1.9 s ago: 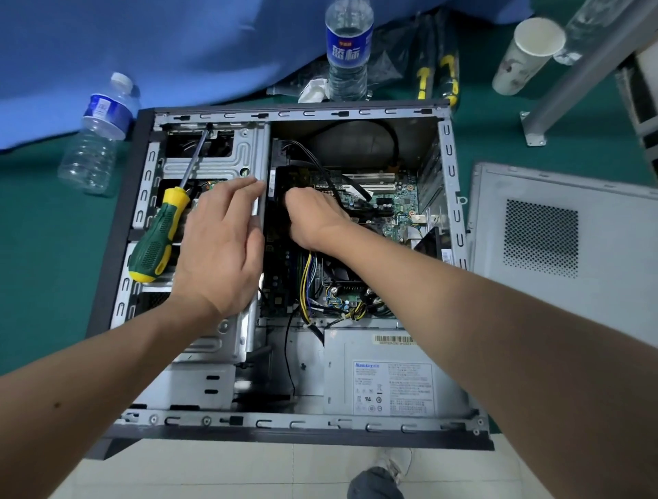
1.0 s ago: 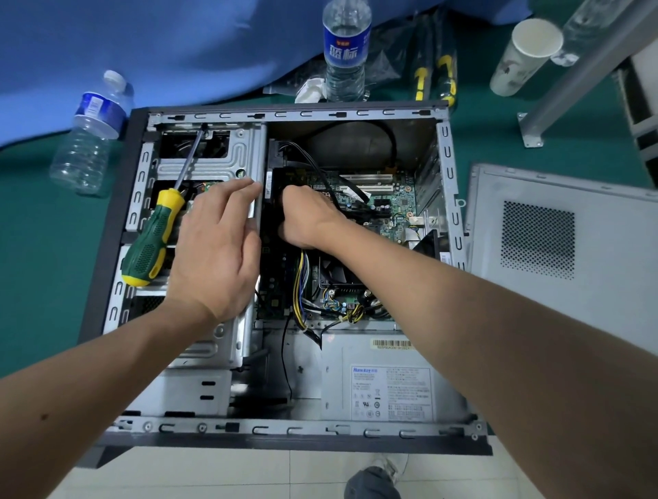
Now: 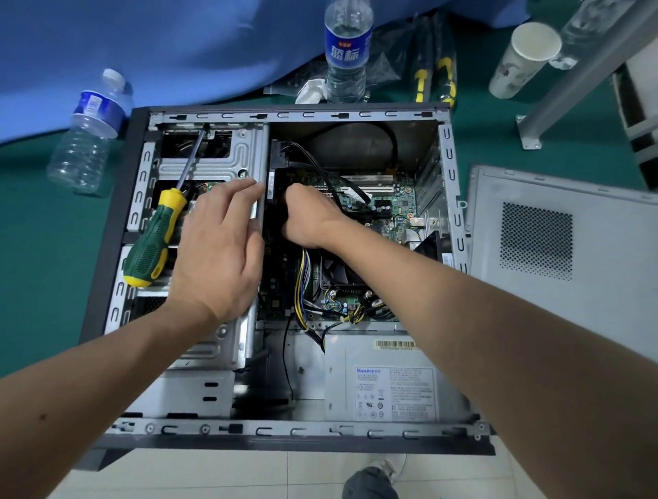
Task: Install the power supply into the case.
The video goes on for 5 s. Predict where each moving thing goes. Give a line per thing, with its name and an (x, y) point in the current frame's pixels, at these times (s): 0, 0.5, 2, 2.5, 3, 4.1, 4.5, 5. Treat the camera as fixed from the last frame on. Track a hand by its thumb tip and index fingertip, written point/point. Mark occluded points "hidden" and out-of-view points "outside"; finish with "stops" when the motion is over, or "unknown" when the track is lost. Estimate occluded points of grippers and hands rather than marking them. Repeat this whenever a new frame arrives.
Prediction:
right hand: (288, 227)/(291, 219) (288, 225)/(287, 217) (277, 214)/(276, 212) (273, 216)/(273, 215) (277, 203)/(276, 205) (297, 220)/(294, 218) (277, 218)/(278, 210) (264, 223)/(269, 211)

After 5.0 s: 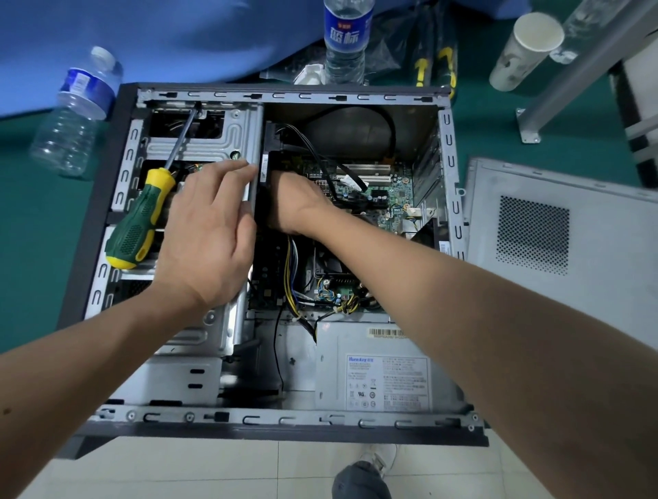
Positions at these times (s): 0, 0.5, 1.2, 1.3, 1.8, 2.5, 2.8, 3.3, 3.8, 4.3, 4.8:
multicolored power cable bundle: (290, 264) (293, 260) (292, 265) (292, 265) (293, 278) (294, 294) (298, 295) (294, 257) stops
right hand: (257, 209)/(262, 198) (258, 193)/(266, 187) (257, 210)/(264, 198) (262, 211)/(263, 199) (266, 213)/(268, 215) (272, 245)/(256, 227) (276, 247)/(258, 228) (413, 237)/(416, 251) (419, 306)/(418, 288) (408, 304)/(414, 286) (426, 237)/(402, 251)

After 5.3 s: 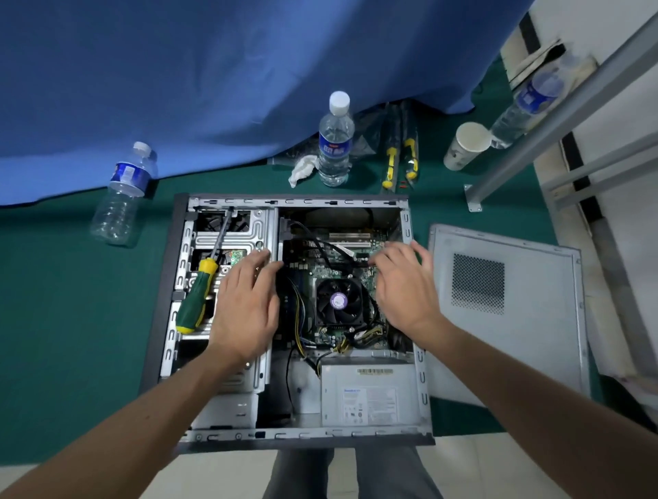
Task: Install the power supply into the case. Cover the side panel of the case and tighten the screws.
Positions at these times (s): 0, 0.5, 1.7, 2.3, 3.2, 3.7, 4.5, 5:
green and yellow screwdriver: (205, 275) (205, 275) (205, 275) (208, 272) (432, 330) (437, 380) (445, 383) (473, 378)
left hand: (272, 293)/(275, 267) (352, 348)/(357, 348) (368, 317)/(387, 307) (220, 302)/(219, 262) (315, 389)/(277, 316) (256, 392)/(258, 325) (373, 404)/(329, 347) (390, 359)/(361, 335)
right hand: (382, 273)/(372, 264) (385, 276)/(376, 269) (375, 269)/(376, 271) (377, 276)/(371, 269) (421, 345)/(417, 355) (406, 414)/(416, 394) (406, 417)/(424, 395) (456, 382)/(466, 401)

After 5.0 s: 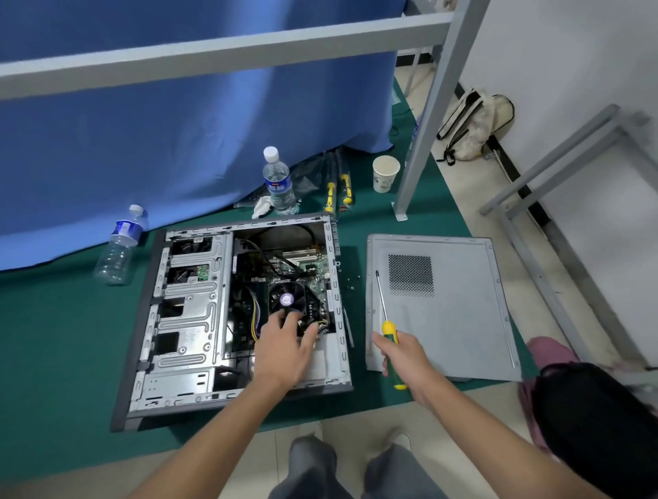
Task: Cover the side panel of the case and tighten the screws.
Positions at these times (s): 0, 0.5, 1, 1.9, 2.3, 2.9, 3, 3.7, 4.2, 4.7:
green and yellow screwdriver: (390, 332) (375, 291) (362, 284) (384, 307) (382, 324) (393, 330) (395, 330) (421, 312) (449, 338) (447, 337)
small silver screw: hidden hidden hidden hidden hidden (374, 340) (375, 340) (375, 317) (352, 316) (352, 316)
left hand: (318, 321)/(302, 313) (339, 315)/(325, 334) (339, 318)/(326, 335) (339, 317)/(324, 338) (341, 316)/(325, 337) (372, 346)/(378, 338) (373, 342)/(380, 338) (378, 327)/(379, 319) (356, 327)/(351, 316) (354, 329)/(351, 316)
right hand: (376, 336)/(384, 349) (366, 300)/(366, 302) (359, 293)/(360, 293) (368, 312)/(371, 312) (364, 326)/(367, 335) (370, 333)/(371, 348) (371, 330)/(375, 347) (403, 320)/(422, 340) (434, 336)/(467, 347) (437, 338)/(465, 346)

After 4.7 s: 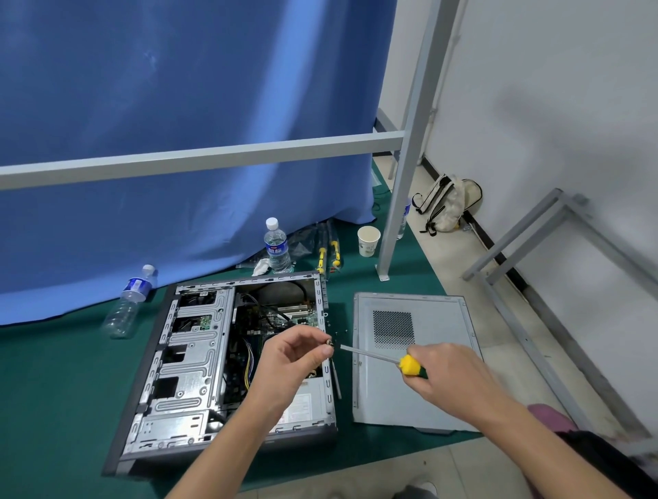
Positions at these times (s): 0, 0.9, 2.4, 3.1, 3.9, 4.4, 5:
green and yellow screwdriver: (411, 366) (398, 365) (400, 381) (391, 386) (389, 378) stops
small silver screw: (330, 343) (324, 347) (349, 375) (340, 380) stops
left hand: (332, 353)/(330, 343) (320, 349)/(321, 343) (341, 378)/(348, 370) (332, 378)/(342, 373) (294, 372)/(277, 383) (290, 373)/(277, 390) (285, 376)/(274, 391)
right hand: (403, 367)/(425, 373) (407, 380)/(394, 357) (422, 375)/(420, 375) (414, 381)/(410, 379) (407, 376)/(404, 369) (404, 355)/(410, 363) (405, 365)/(409, 367)

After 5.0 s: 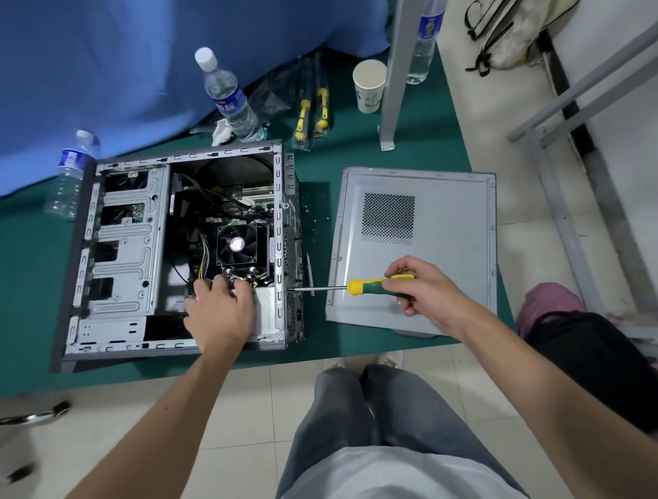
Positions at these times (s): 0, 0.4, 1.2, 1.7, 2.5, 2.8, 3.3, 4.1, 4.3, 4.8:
right hand: (382, 276)/(387, 279) (383, 268)/(390, 279) (379, 262)/(387, 283) (381, 274)/(385, 275) (384, 269)/(388, 279) (386, 277)/(384, 271) (385, 270)/(389, 286) (386, 269)/(384, 288) (387, 277)/(389, 277) (387, 270)/(389, 289)

